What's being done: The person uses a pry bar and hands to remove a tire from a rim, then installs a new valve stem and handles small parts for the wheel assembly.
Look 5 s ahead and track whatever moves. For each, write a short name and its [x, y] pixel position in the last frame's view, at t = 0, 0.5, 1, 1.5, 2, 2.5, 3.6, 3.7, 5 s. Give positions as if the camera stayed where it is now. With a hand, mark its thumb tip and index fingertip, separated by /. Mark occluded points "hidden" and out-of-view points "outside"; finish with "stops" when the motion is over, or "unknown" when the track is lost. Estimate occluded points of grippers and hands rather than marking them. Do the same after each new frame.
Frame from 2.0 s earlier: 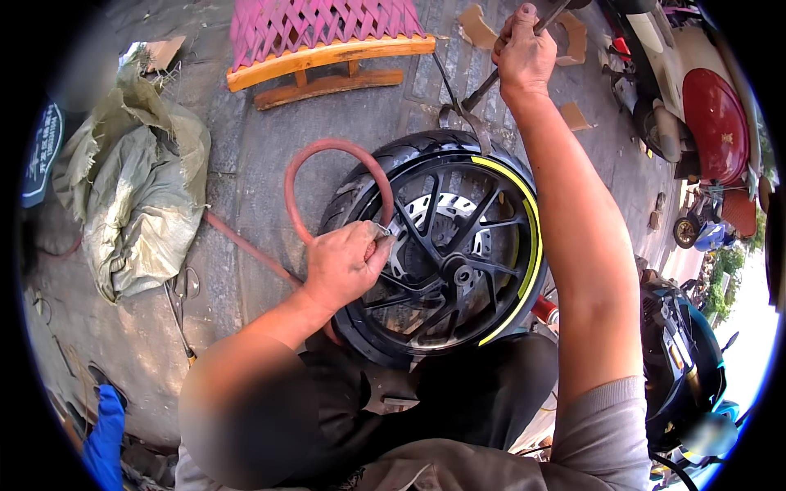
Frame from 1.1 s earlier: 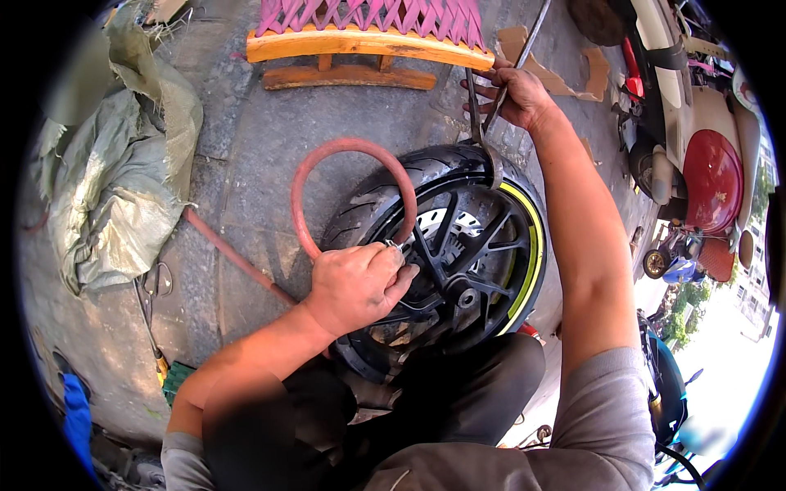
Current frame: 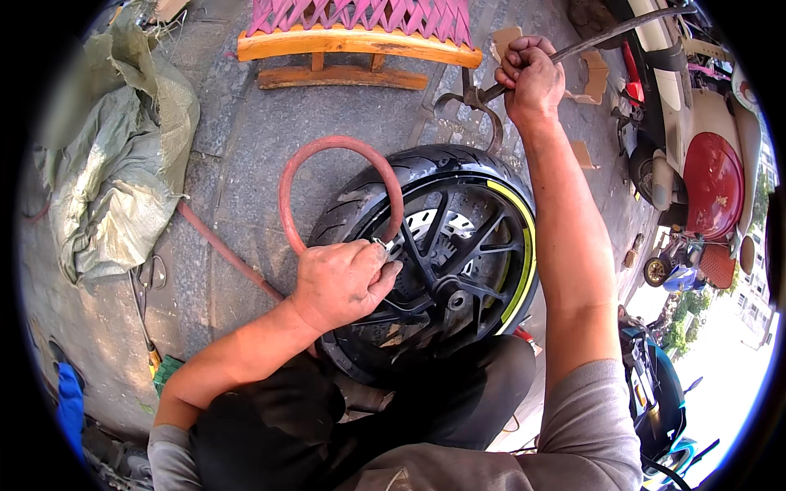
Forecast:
long metal tire tongs: [494, 92] [479, 107] [474, 115] [477, 108] [484, 97] [480, 102] [478, 106] [477, 106] [471, 106]
right hand: [518, 52]/[516, 43] [503, 64]/[497, 56] [485, 67]/[478, 51] [508, 65]/[508, 50] [506, 58]/[505, 48] [495, 59]/[496, 50] [503, 64]/[507, 54] [502, 65]/[506, 55] [483, 62]/[480, 50]

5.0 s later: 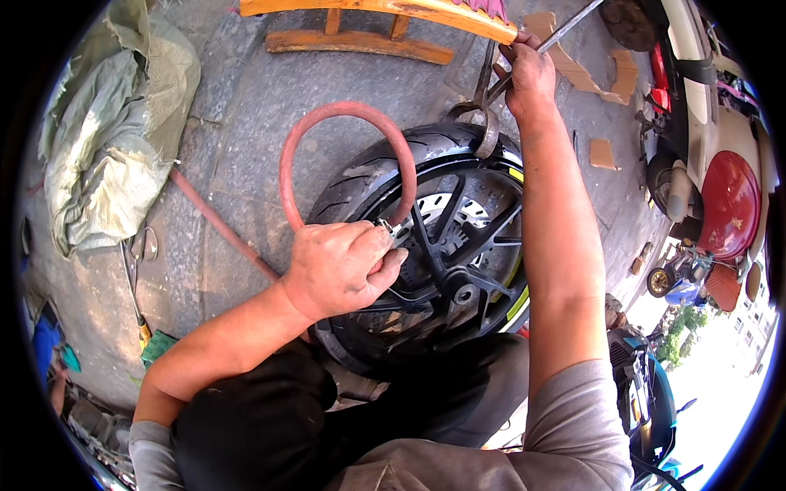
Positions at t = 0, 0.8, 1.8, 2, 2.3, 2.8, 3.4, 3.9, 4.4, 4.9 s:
black motorcycle wheel with tire and yellow stripe: [435, 253] [431, 248] [438, 241] [441, 247] [452, 260] [459, 260] [459, 256] [456, 249] stops
long metal tire tongs: [496, 90] [484, 83] [453, 87] [477, 83] [556, 101] [558, 116] [545, 116] [530, 107] [523, 111] [509, 112]
red rubber air hose: [286, 162] [285, 161] [283, 152] [286, 148] [290, 148] [296, 139] stops
left hand: [396, 256]/[378, 254] [393, 258]/[375, 256] [384, 292]/[362, 285] [390, 275]/[370, 271] [389, 268]/[371, 271] [381, 266]/[372, 266] [377, 269]/[369, 267] [373, 271]/[369, 269] [369, 279]/[365, 275] [357, 300]/[354, 288]
right hand: [513, 45]/[510, 32] [502, 28]/[483, 27] [469, 20]/[456, 31] [504, 31]/[489, 30] [591, 83]/[592, 62] [594, 106]/[594, 87] [586, 105]/[589, 88] [569, 87]/[563, 78] [563, 68]/[548, 74] [544, 58]/[533, 73]

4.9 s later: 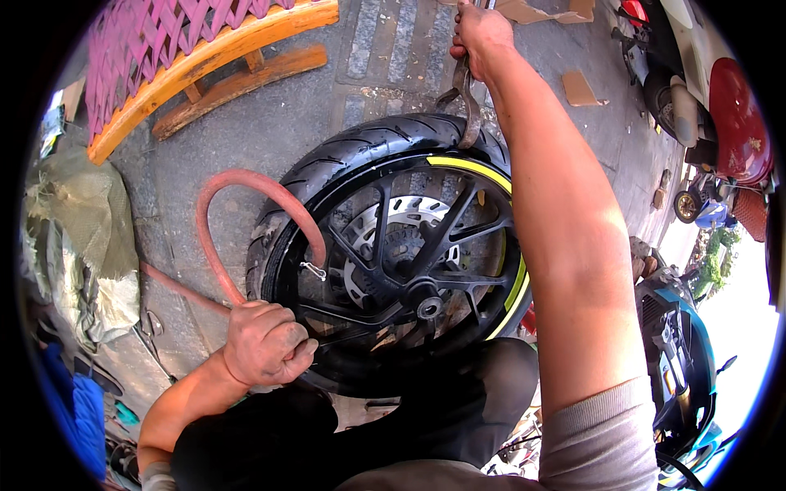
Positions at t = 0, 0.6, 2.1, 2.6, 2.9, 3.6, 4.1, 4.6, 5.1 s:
black motorcycle wheel with tire and yellow stripe: [399, 263] [402, 262] [400, 252] [398, 248] [399, 257] [399, 238] [400, 237] [401, 240] [413, 305]
long metal tire tongs: [464, 71] [472, 71] [572, 116] stops
red rubber air hose: [201, 215] [217, 200] [227, 186] [169, 269] [157, 303] [177, 369] [191, 419] [211, 422] [230, 372]
left hand: [309, 344]/[296, 339] [260, 324]/[253, 315] [228, 260]/[222, 246] [177, 355]/[171, 340] [183, 402]/[181, 367] [199, 405]/[182, 386] [243, 437]/[215, 432] [270, 445]/[264, 435] [336, 404]/[344, 400]
right hand: outside/[458, 22] [479, 1]/[471, 17] [506, 184]/[533, 161] [495, 271]/[541, 239] [491, 280]/[534, 248] [496, 272]/[540, 245] [499, 277]/[542, 251] [496, 278]/[539, 252] [494, 283]/[539, 254]

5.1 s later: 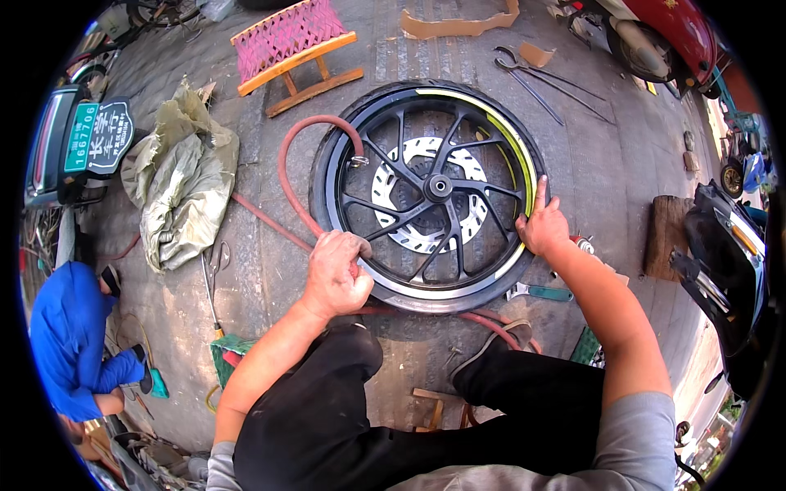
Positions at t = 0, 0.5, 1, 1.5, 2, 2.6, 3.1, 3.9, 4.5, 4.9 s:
left hand: [356, 271]/[362, 254] [366, 282]/[366, 248] [354, 264]/[357, 220] [366, 258]/[366, 225] [375, 263]/[358, 255] [363, 261]/[349, 258] [347, 239]/[341, 254] [374, 244]/[361, 254] stops
right hand: [521, 218]/[548, 176] [519, 218]/[545, 177] [519, 218]/[546, 177] [518, 219]/[544, 177] [518, 218]/[543, 178] [518, 218]/[545, 178] [515, 217]/[546, 178] [519, 202]/[544, 176] stops

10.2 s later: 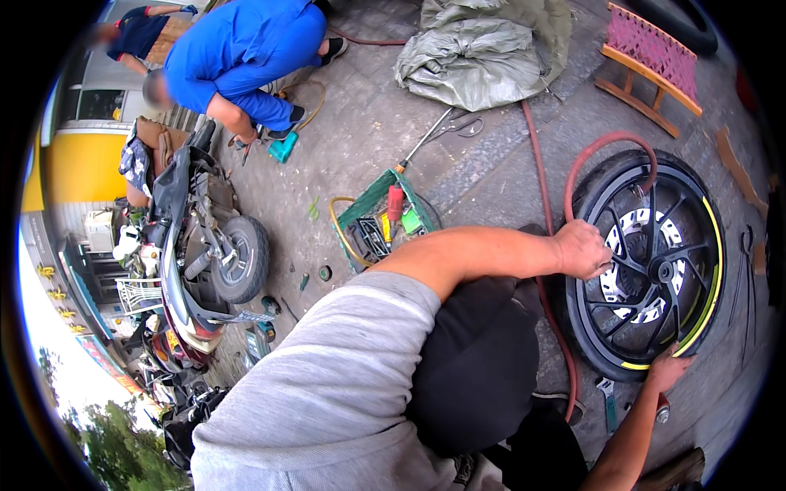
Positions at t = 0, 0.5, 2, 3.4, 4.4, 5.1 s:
red rubber air hose: [574, 172] [572, 174] [571, 173] [568, 172] [584, 151] [589, 147]

